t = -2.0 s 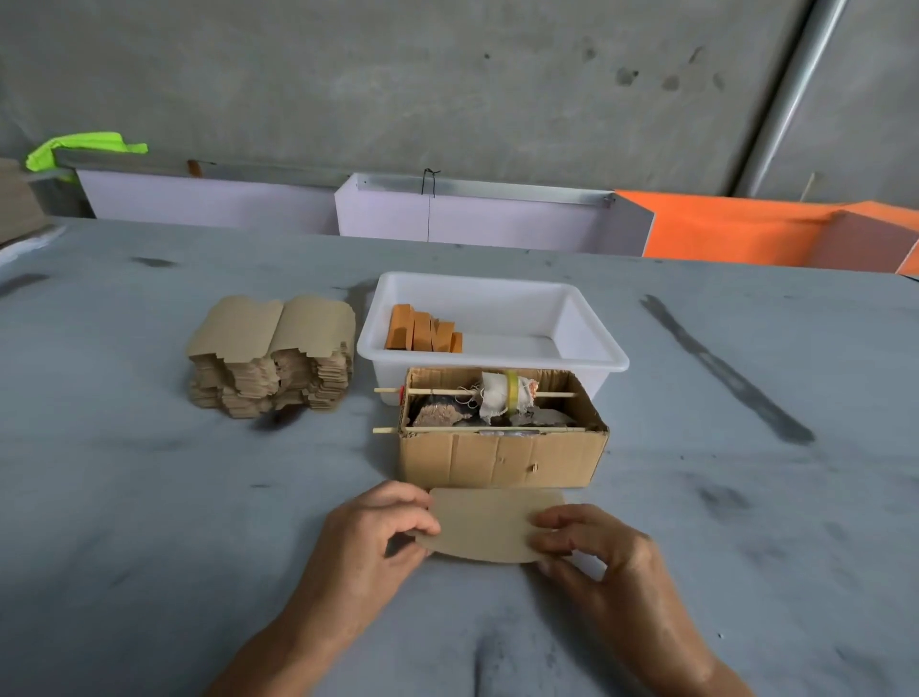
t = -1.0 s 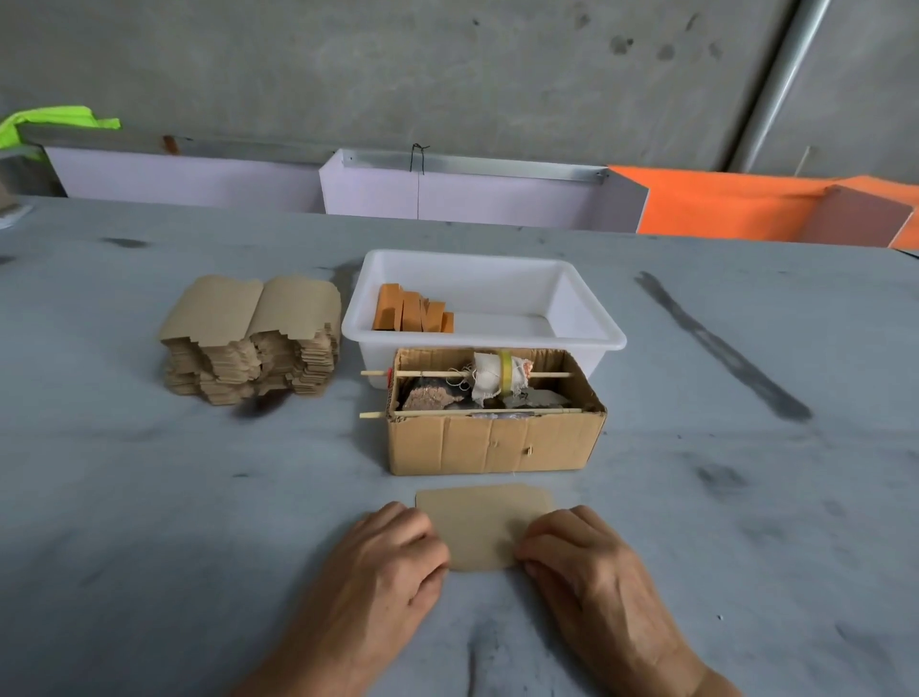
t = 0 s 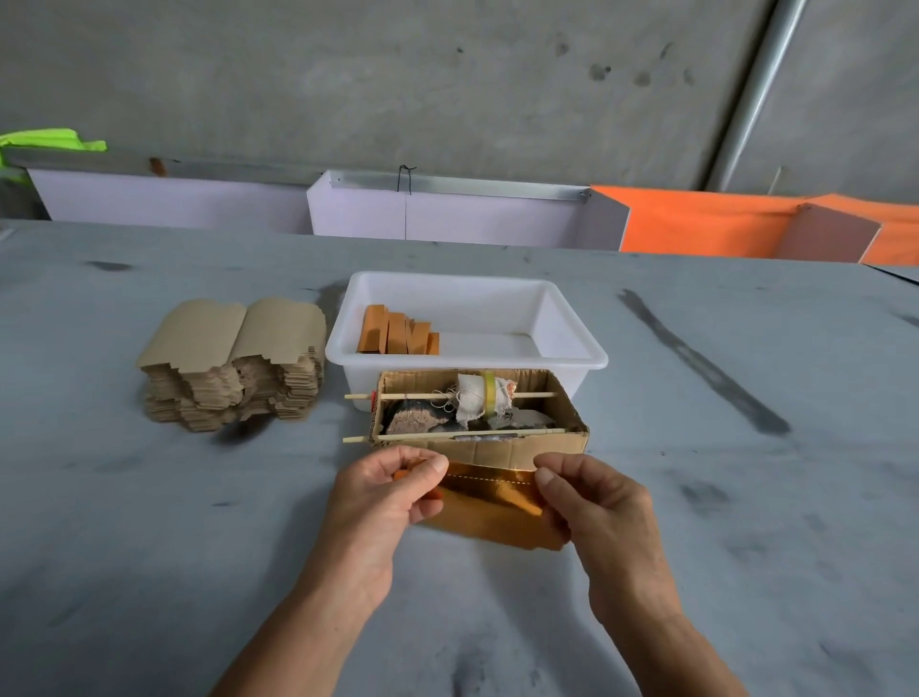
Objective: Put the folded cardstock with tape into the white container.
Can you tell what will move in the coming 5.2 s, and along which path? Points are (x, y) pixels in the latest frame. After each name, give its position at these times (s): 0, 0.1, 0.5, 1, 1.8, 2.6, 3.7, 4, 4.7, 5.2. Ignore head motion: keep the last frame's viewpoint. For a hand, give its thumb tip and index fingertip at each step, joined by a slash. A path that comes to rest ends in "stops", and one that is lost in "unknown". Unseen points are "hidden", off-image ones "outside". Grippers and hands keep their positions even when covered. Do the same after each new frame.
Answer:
gold foil cardstock with brown backing: (488, 506) (487, 505) (479, 529) (470, 548) (461, 550) (464, 550) (462, 552) (451, 568) stops
left hand: (443, 460)/(444, 465) (443, 457)/(445, 462) (456, 553)/(450, 551) (458, 620)/(444, 610) (453, 565)/(403, 588) (422, 562)/(388, 578) (382, 633)/(413, 604) (378, 639)/(399, 623) (437, 514)/(427, 483) (422, 546)/(430, 522)
right hand: (538, 472)/(530, 468) (539, 471)/(532, 463) (505, 560)/(506, 560) (492, 597)/(494, 595) (485, 563)/(513, 576) (513, 565)/(524, 568) (532, 640)/(499, 614) (503, 536)/(489, 520) (481, 543)/(478, 512) (487, 535)/(468, 497)

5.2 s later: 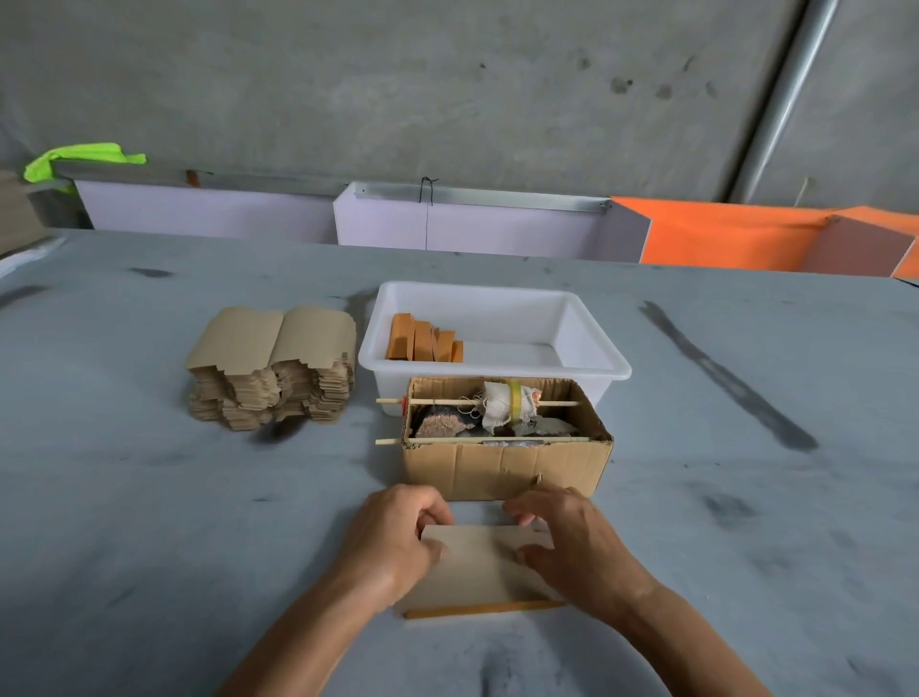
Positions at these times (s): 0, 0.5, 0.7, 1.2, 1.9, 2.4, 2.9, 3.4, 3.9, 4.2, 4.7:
gold foil cardstock with brown backing: (481, 569) (480, 568) (482, 571) (485, 574) (488, 573) (484, 576) (482, 579) (473, 581) (479, 587) (476, 570) (479, 510)
left hand: (449, 547)/(458, 523) (452, 529)/(451, 535) (461, 522)/(470, 516) (435, 584)/(435, 590) (453, 649)/(457, 613) (441, 549)/(465, 512) (439, 562)/(442, 545) (445, 531)/(448, 537) (433, 529)/(452, 537) (455, 520)/(461, 526) (443, 473)/(451, 464)
right hand: (511, 538)/(494, 501) (519, 511)/(504, 517) (522, 527)/(508, 531) (524, 540)/(528, 564) (524, 621)/(515, 595) (533, 579)/(507, 555) (551, 570)/(527, 562) (527, 570)/(519, 544) (526, 537)/(518, 532) (520, 525)/(517, 537) (525, 508)/(521, 473)

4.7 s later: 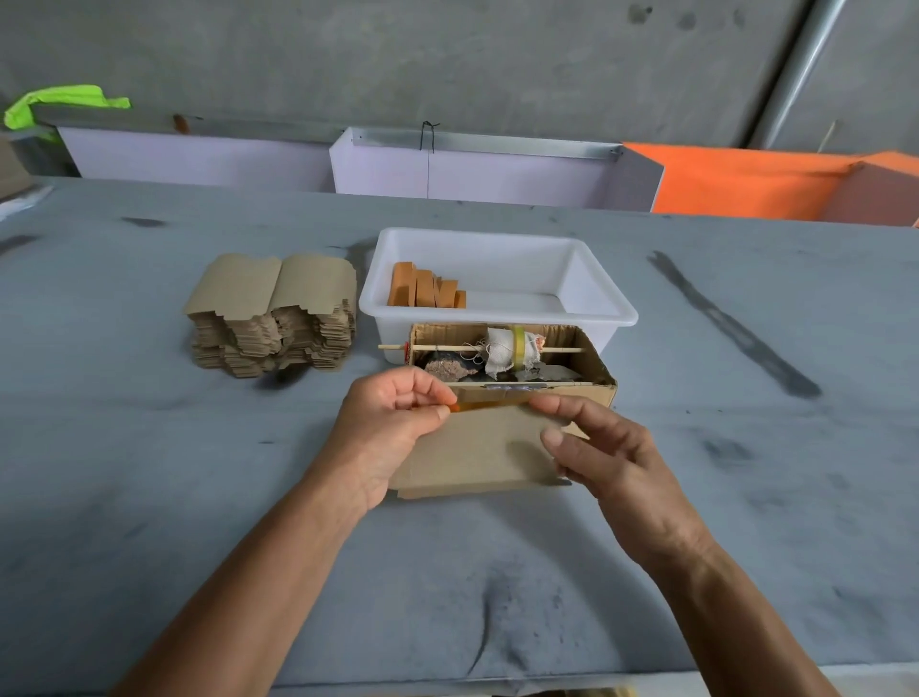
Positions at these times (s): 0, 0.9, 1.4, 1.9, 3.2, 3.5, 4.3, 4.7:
gold foil cardstock with brown backing: (481, 448) (486, 445) (508, 450) (516, 472) (531, 420) (530, 428) (513, 426) (508, 434)
left hand: (445, 415)/(453, 405) (456, 429)/(469, 411) (482, 464)/(488, 414) (482, 463)/(494, 411) (454, 392)/(493, 427) (482, 411)/(482, 432) (484, 437)/(480, 440) (476, 440)/(472, 438)
right hand: (528, 446)/(523, 412) (527, 465)/(527, 465) (553, 450)/(550, 420) (560, 464)/(547, 445) (576, 455)/(569, 465) (568, 466)/(567, 480) (557, 457)/(549, 458) (545, 462)/(558, 459)

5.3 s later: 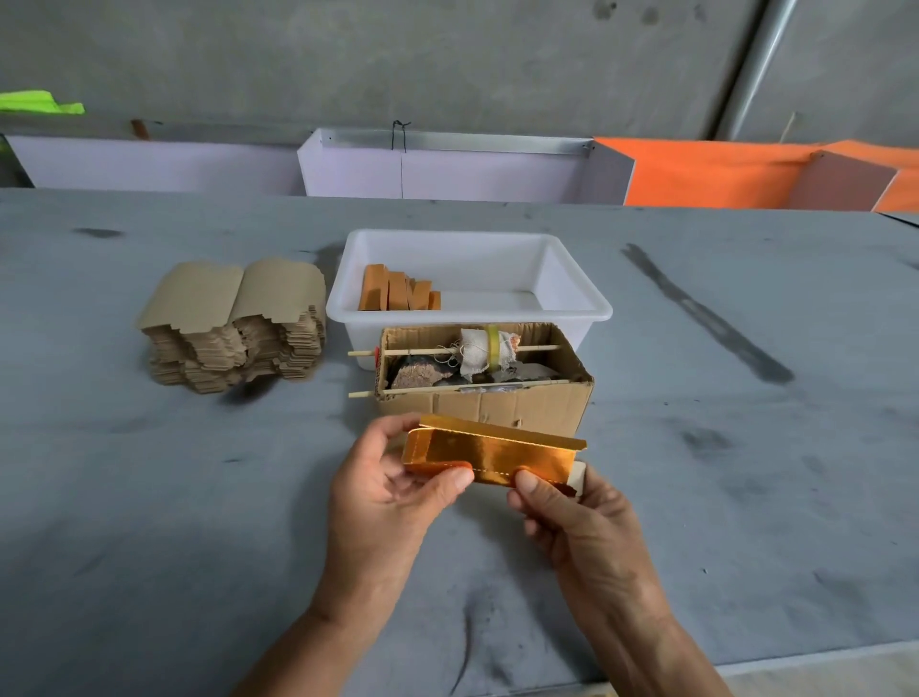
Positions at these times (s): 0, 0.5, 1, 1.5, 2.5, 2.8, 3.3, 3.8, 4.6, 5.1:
gold foil cardstock with brown backing: (492, 453) (497, 473) (485, 486) (490, 487) (501, 466) (503, 464) (496, 464) (490, 466) (475, 450) (464, 444)
left hand: (472, 477)/(432, 420) (469, 489)/(460, 473) (452, 499)/(464, 457) (455, 485)/(442, 440) (471, 481)/(463, 427) (457, 474)/(454, 434) (481, 497)/(460, 442) (463, 480)/(444, 448) (398, 419)/(432, 452) (468, 457)/(463, 463)
right hand: (513, 487)/(518, 470) (519, 504)/(523, 484) (538, 513)/(539, 464) (527, 516)/(540, 436) (516, 491)/(523, 481) (521, 486)/(522, 477) (516, 481)/(519, 474) (499, 488)/(504, 485) (511, 466)/(505, 472) (503, 456)/(496, 467)

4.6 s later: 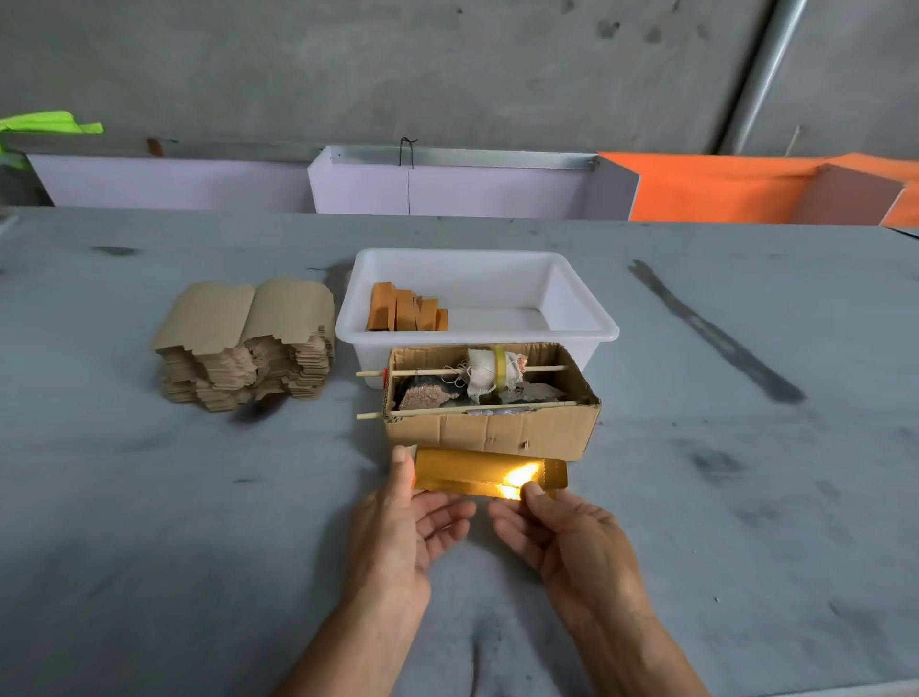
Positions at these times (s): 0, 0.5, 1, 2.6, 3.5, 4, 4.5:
gold foil cardstock with brown backing: (482, 473) (471, 468) stops
left hand: (406, 442)/(439, 474) (476, 481)/(471, 487) (476, 476)/(470, 473) (477, 483)/(462, 470) (472, 480)/(457, 469) (474, 483)/(462, 473) (479, 479)/(469, 473)
right hand: (518, 490)/(512, 496) (511, 480)/(503, 492) (501, 479)/(492, 487) (506, 385)/(534, 384) (495, 388)/(521, 376) (508, 395)/(523, 385) (525, 384)/(526, 381)

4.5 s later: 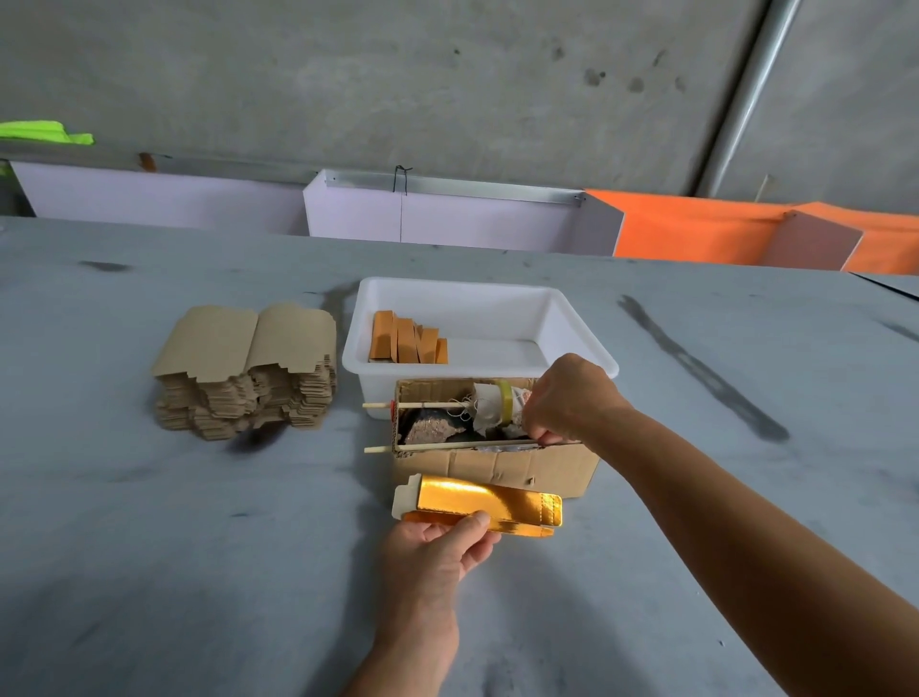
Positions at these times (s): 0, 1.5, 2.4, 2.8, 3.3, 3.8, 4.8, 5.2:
gold foil cardstock with brown backing: (478, 506) (472, 481) (470, 481) (477, 482) (472, 499) (432, 366) (459, 352) (467, 359)
left hand: (487, 517)/(477, 511) (484, 489)/(468, 488) (485, 493)/(467, 496) (487, 495)/(471, 498) (480, 514)/(466, 505) (446, 383)/(434, 378) (473, 363)/(456, 355) (477, 371)/(464, 368)
right hand: (531, 420)/(532, 417) (509, 430)/(517, 439) (521, 445)/(521, 461) (548, 415)/(552, 422) (545, 416)/(553, 417) (521, 429)/(525, 448) (515, 410)/(515, 427) (511, 408)/(509, 423)

